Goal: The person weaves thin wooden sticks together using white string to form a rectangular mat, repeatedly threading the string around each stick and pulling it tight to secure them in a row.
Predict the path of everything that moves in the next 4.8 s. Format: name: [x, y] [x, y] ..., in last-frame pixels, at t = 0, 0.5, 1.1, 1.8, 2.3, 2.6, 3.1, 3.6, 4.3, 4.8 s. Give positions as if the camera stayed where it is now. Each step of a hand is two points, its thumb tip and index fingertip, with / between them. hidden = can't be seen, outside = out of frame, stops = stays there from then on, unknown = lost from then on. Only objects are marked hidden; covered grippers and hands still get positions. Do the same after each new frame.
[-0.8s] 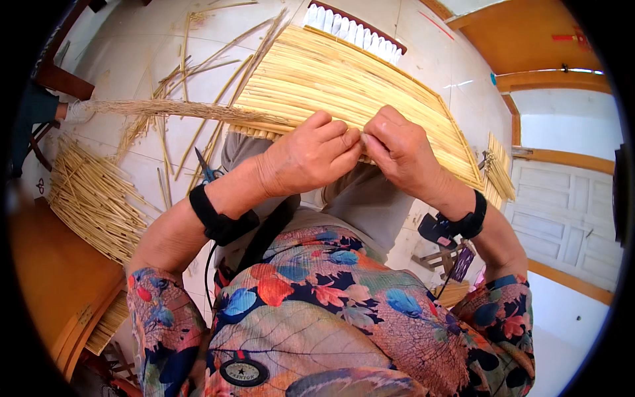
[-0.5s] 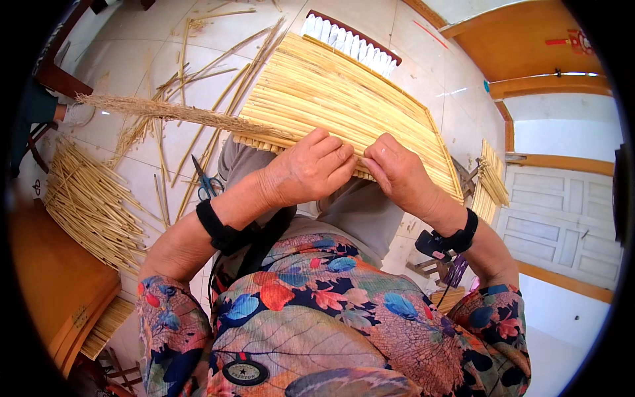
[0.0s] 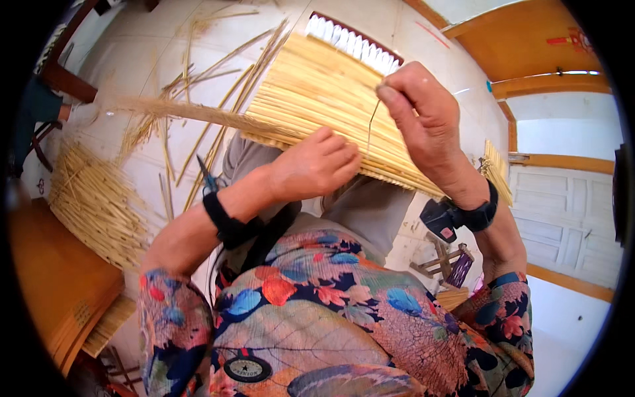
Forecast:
white string: [371, 124] [439, 101] [364, 109] [372, 163] [345, 152] [370, 143] [367, 139] [355, 184] [358, 175] [379, 188]
woven stick mat: [337, 107] [343, 106] [351, 103] [353, 104] [365, 108] [366, 112] [372, 106] [367, 107] [360, 99] [365, 104]
left hand: [337, 175]/[353, 161] [339, 173]/[353, 159] [334, 166]/[343, 150] [333, 167]/[337, 159] [322, 175]/[331, 167] [322, 180]/[328, 172] [323, 178]/[324, 166] [292, 171]/[313, 153] [306, 171]/[324, 149] [311, 174]/[329, 148]
right hand: [375, 102]/[379, 99] [514, 20]/[498, 22] [372, 152]/[357, 142] [370, 173]/[372, 165] [347, 155]/[340, 176] [324, 160]/[321, 169] [318, 173]/[316, 171] [354, 215]/[359, 216] [370, 186]/[370, 187] [405, 215]/[401, 215]

